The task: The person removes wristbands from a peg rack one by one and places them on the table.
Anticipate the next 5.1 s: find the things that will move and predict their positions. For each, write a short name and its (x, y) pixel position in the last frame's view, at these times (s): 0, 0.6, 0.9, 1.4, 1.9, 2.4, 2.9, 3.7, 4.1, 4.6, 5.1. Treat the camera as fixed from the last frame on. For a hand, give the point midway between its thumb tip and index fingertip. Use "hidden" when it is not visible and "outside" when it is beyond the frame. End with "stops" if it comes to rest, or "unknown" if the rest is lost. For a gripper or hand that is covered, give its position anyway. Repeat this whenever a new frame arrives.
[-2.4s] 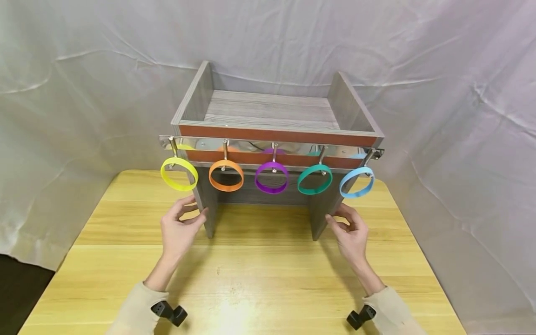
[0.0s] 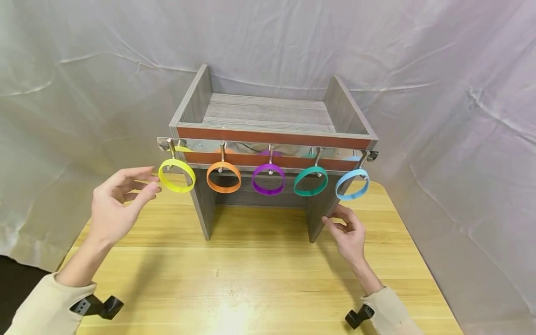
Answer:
yellow wristband: (177, 176) (175, 176) (175, 176) (173, 175) (172, 176) (171, 176) (172, 176) (169, 176) (164, 171) (152, 172) (155, 196)
left hand: (156, 178) (169, 182) (170, 184) (163, 183) (159, 181) (159, 182) (159, 183) (155, 181) (150, 173) (135, 172) (137, 196)

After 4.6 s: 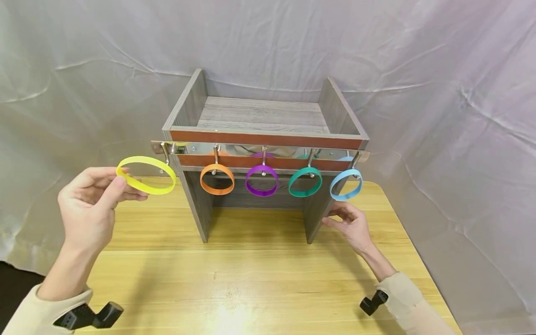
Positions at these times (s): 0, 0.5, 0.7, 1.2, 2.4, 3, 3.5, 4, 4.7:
yellow wristband: (147, 175) (149, 198) (156, 210) (178, 230) (191, 265) (179, 268) (176, 270) stops
left hand: (129, 175) (131, 199) (138, 209) (163, 231) (178, 265) (168, 267) (165, 270) (166, 272) (159, 253)

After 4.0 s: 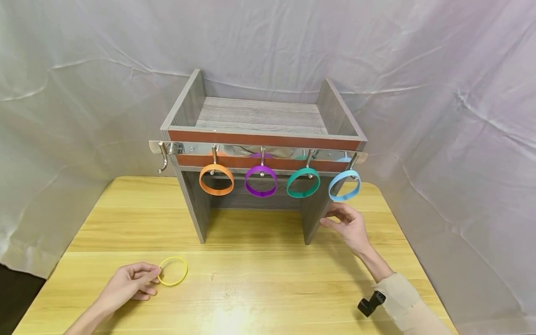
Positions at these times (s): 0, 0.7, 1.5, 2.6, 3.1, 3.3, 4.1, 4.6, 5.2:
left hand: (163, 273) (156, 254) (171, 223) (194, 190) (205, 187) (206, 188) (205, 185) (201, 181) (198, 183)

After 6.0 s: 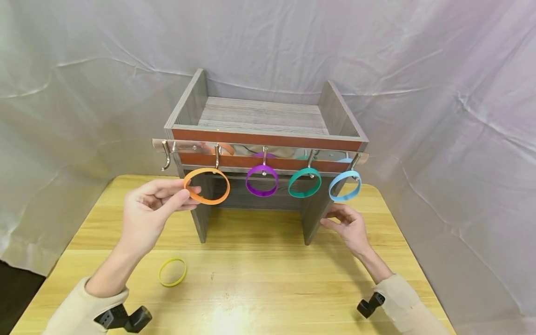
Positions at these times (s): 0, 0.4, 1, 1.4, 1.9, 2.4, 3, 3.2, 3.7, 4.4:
orange wristband: (207, 186) (210, 189) (209, 212) (208, 227) (206, 244) (207, 256) (212, 267) (211, 268) (213, 271) (211, 273)
left hand: (193, 190) (197, 190) (198, 213) (197, 227) (197, 244) (198, 253) (203, 262) (204, 264) (206, 268) (203, 274)

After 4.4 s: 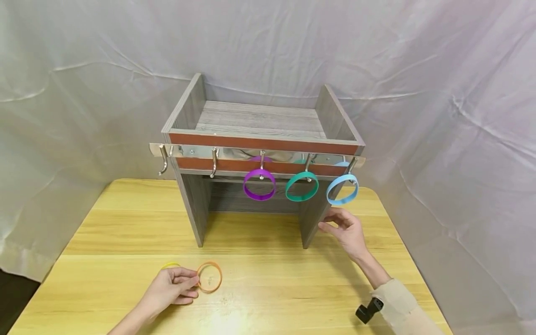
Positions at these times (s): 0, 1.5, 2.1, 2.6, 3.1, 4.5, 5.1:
left hand: (200, 279) (197, 230) (216, 211) (230, 197) (244, 191) (247, 189) (247, 186)

